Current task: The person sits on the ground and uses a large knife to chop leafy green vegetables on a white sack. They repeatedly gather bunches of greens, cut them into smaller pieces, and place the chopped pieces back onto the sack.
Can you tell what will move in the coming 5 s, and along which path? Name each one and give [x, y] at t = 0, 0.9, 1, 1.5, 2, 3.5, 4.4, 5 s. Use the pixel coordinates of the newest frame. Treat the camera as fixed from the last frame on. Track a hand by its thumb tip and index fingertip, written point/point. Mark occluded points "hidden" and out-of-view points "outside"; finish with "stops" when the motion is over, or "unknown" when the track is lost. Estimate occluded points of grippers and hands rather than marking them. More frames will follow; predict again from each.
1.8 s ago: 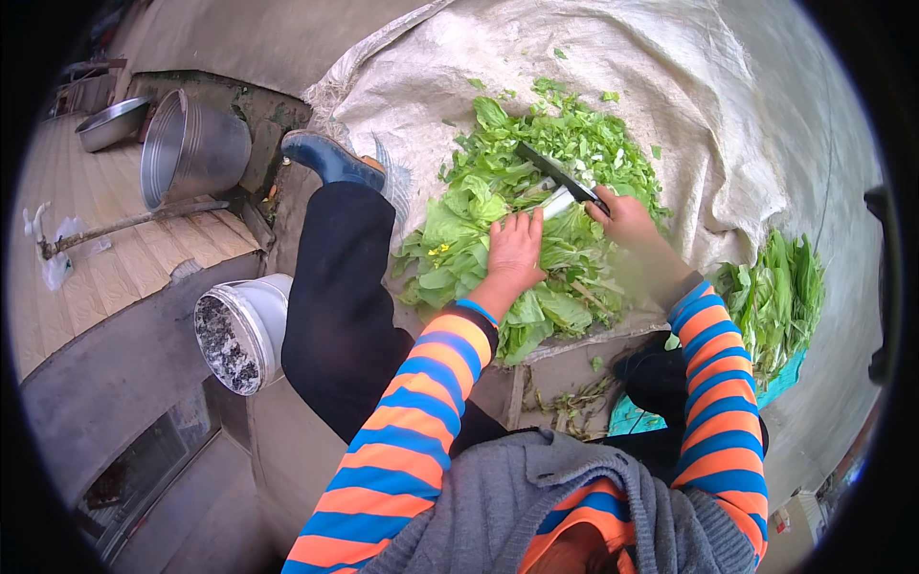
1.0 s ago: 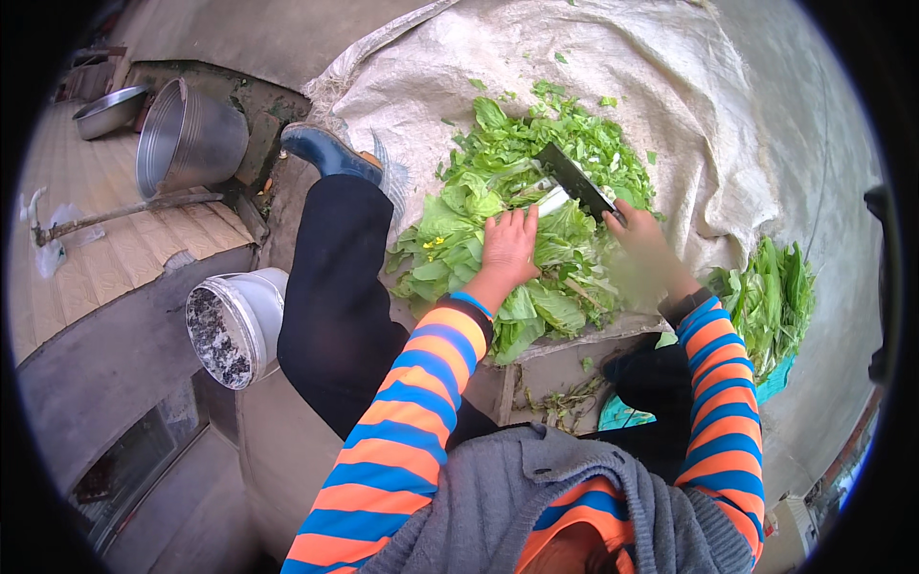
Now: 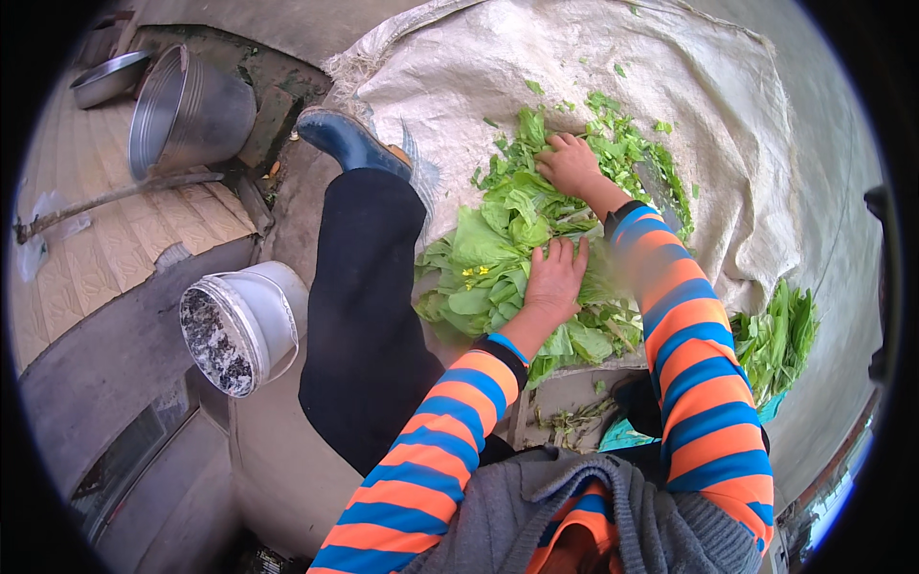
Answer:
large metal cleaver: [656, 189] [656, 189] [656, 189] [656, 189] [656, 189] [656, 189] [656, 189] [652, 208]
bunch of leafy greens: [528, 276] [542, 286] [543, 286] [537, 292] [534, 287] [525, 277] [535, 278] [546, 274]
left hand: [574, 302]/[580, 236] [563, 296]/[571, 224] [563, 297]/[570, 221] [559, 312]/[567, 232] [547, 282]/[558, 202] [509, 228]/[502, 193] [566, 284]/[545, 209] [564, 272]/[564, 204]
right hand: [538, 167]/[538, 153] [594, 331]/[603, 315] [583, 327]/[591, 312] [595, 324]/[602, 312] [578, 311]/[588, 315] [590, 273]/[600, 274] [568, 247]/[562, 232] [659, 259]/[671, 245]

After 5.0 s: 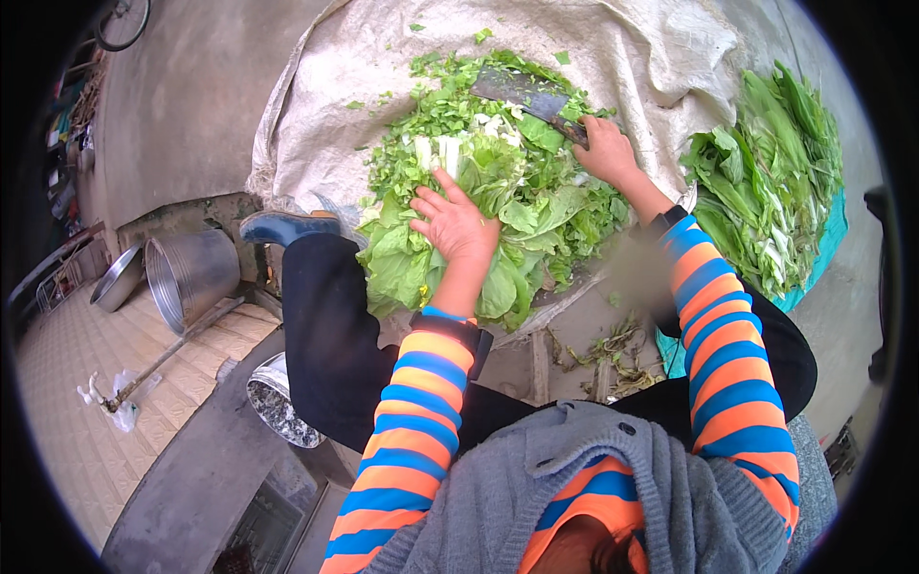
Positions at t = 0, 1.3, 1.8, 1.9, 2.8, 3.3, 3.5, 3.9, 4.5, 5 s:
large metal cleaver: [540, 105] [511, 153] [499, 156] [488, 151] [527, 140] [516, 166] [522, 170] [508, 156] [504, 172] [499, 154]
bunch of leafy greens: [462, 232] [461, 230] [464, 243] [466, 244] [471, 250] [471, 253] [466, 249] [471, 243] [466, 246] [472, 250]
left hand: [485, 219]/[430, 170] [489, 213]/[430, 169] [492, 230]/[429, 191] [495, 232]/[431, 195] [494, 237]/[424, 202] [487, 247]/[416, 204] [476, 240]/[403, 205] [479, 224]/[421, 193] [497, 229]/[446, 187] [498, 245]/[470, 198]
right hand: [578, 144]/[581, 122] [546, 196]/[552, 185] [534, 193]/[542, 187] [528, 199]/[535, 192] [556, 183]/[564, 175] [550, 192]/[557, 186] [548, 201]/[556, 196] [555, 214]/[555, 203] [534, 202]/[539, 191] [541, 188]/[546, 180]

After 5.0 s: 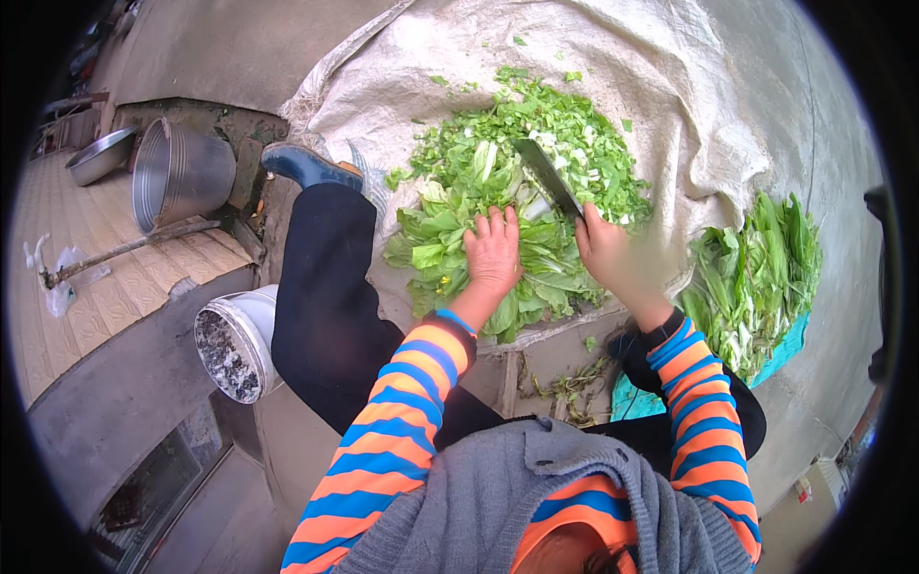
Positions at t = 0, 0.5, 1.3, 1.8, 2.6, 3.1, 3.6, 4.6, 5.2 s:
large metal cleaver: [551, 181] [520, 139] [583, 208] [628, 270] [560, 263] [558, 243] [572, 206] [544, 169] [517, 143]
bunch of leafy greens: [488, 255] [487, 257] [498, 246] [510, 256] [503, 257] [493, 235] [492, 228] [485, 236] [481, 246]
left hand: [511, 259]/[507, 208] [508, 267]/[505, 209] [505, 235]/[465, 199] [520, 237]/[466, 202] [504, 248]/[463, 205] [525, 241]/[488, 174] [523, 229]/[487, 163] [496, 237]/[468, 176] [480, 247]/[455, 196]
right hand: [577, 224]/[582, 218] [562, 182]/[570, 175] [582, 267]/[589, 262] [610, 310]/[610, 309] [546, 287]/[543, 284] [550, 260]/[545, 257] [579, 239]/[588, 237] [563, 222]/[570, 216] [544, 212]/[552, 203]

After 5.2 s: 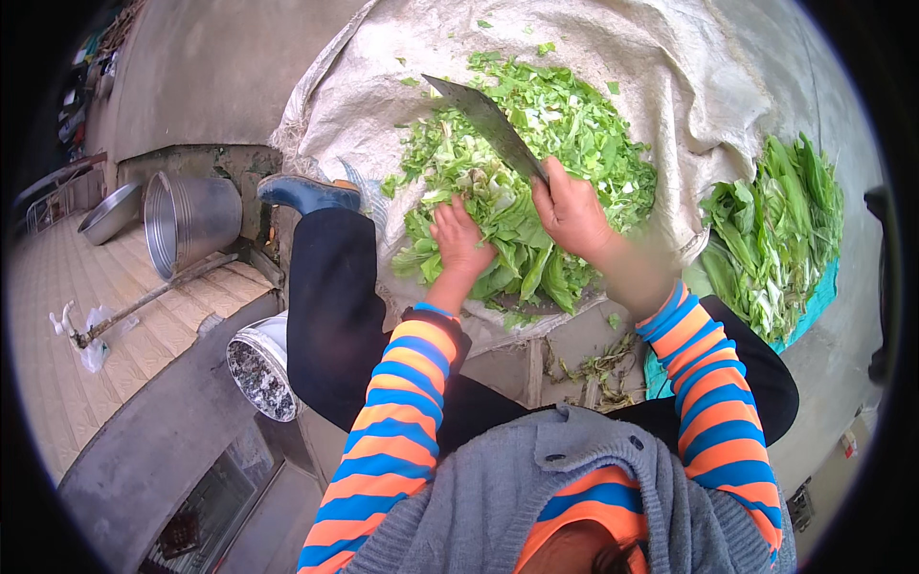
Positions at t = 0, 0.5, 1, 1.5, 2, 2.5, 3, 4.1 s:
large metal cleaver: [497, 131] [512, 172] [613, 200] [608, 205] [536, 212] [591, 227] [591, 222] [589, 187]
bunch of leafy greens: [485, 238] [484, 239] [506, 253] [487, 239] [452, 210] [496, 219] [517, 218] [485, 201]
left hand: [486, 240]/[451, 194] [488, 246]/[453, 198] [560, 275]/[494, 214] [493, 229]/[471, 191] [441, 211]/[424, 179] [472, 218]/[459, 186] [493, 215]/[466, 173] [477, 199]/[455, 171]
right hand: [538, 196]/[544, 185] [545, 201]/[547, 191] [624, 234]/[629, 234] [618, 246]/[623, 241] [545, 242]/[543, 238] [592, 259]/[590, 254] [599, 257]/[601, 251] [596, 227]/[600, 222]

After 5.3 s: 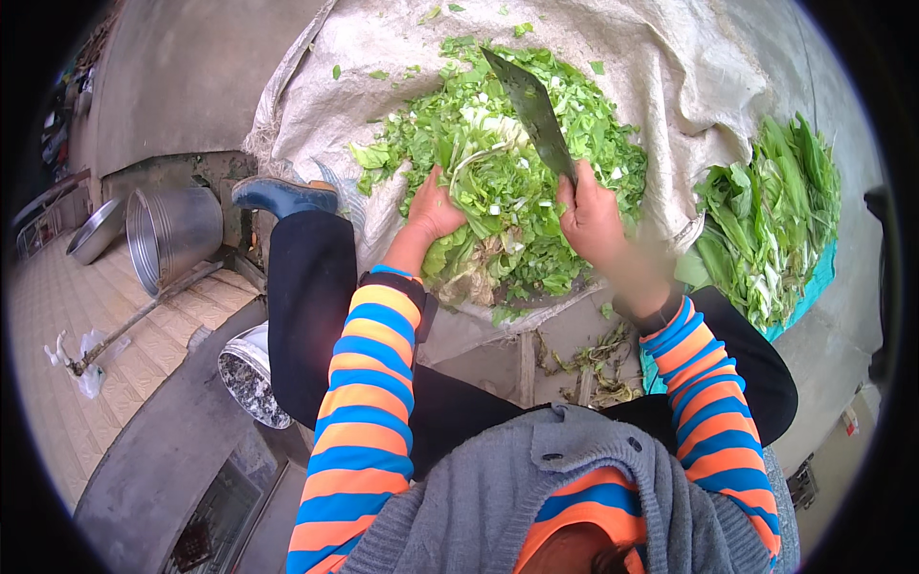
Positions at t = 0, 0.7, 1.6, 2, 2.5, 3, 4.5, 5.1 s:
large metal cleaver: [537, 118] [517, 150] [515, 161] [519, 164] [501, 144] [481, 112] [508, 155] [590, 206]
bunch of leafy greens: [478, 205] [475, 201] [465, 202] [476, 215] [452, 198] [453, 201] [445, 204] [501, 201]
left hand: [466, 209]/[453, 190] [467, 205]/[449, 175] [466, 209]/[424, 166] [511, 219]/[449, 177] [472, 213]/[446, 182] [470, 223]/[455, 200] [456, 233]/[442, 203] [495, 223]/[487, 184]
right hand: [561, 189]/[566, 177] [547, 190]/[553, 178] [548, 208]/[550, 195] [550, 209]/[548, 193] [522, 171]/[530, 164] [516, 171]/[523, 164] [528, 190]/[536, 186] [598, 242]/[594, 231]

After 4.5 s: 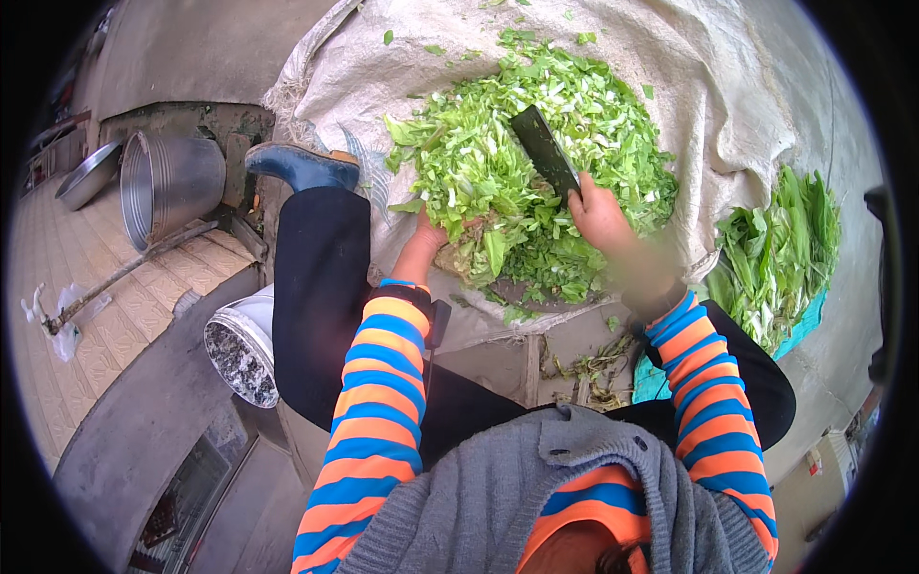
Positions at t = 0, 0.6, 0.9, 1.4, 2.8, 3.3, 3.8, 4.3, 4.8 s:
large metal cleaver: [549, 158] [624, 223] [609, 223] [599, 215] [595, 166] [594, 130] [564, 153] [570, 151] [571, 177]
bunch of leafy greens: [468, 194] [534, 202] [529, 204] [519, 179] [527, 169] [515, 171] [511, 164] [504, 171] [508, 185]
left hand: [476, 225]/[465, 192] [526, 223]/[520, 182] [532, 202]/[488, 151] [529, 198]/[508, 146] [528, 197]/[500, 149] [522, 197]/[504, 154] [519, 191]/[496, 155] [515, 204]/[473, 152] [545, 213]/[491, 174]
right hand: [563, 196]/[570, 193] [626, 259]/[622, 247] [608, 256]/[604, 252] [600, 257]/[600, 250] [606, 203]/[612, 200] [597, 194]/[606, 193] [587, 194]/[596, 191] [587, 211]/[595, 208] [585, 206]/[589, 205]

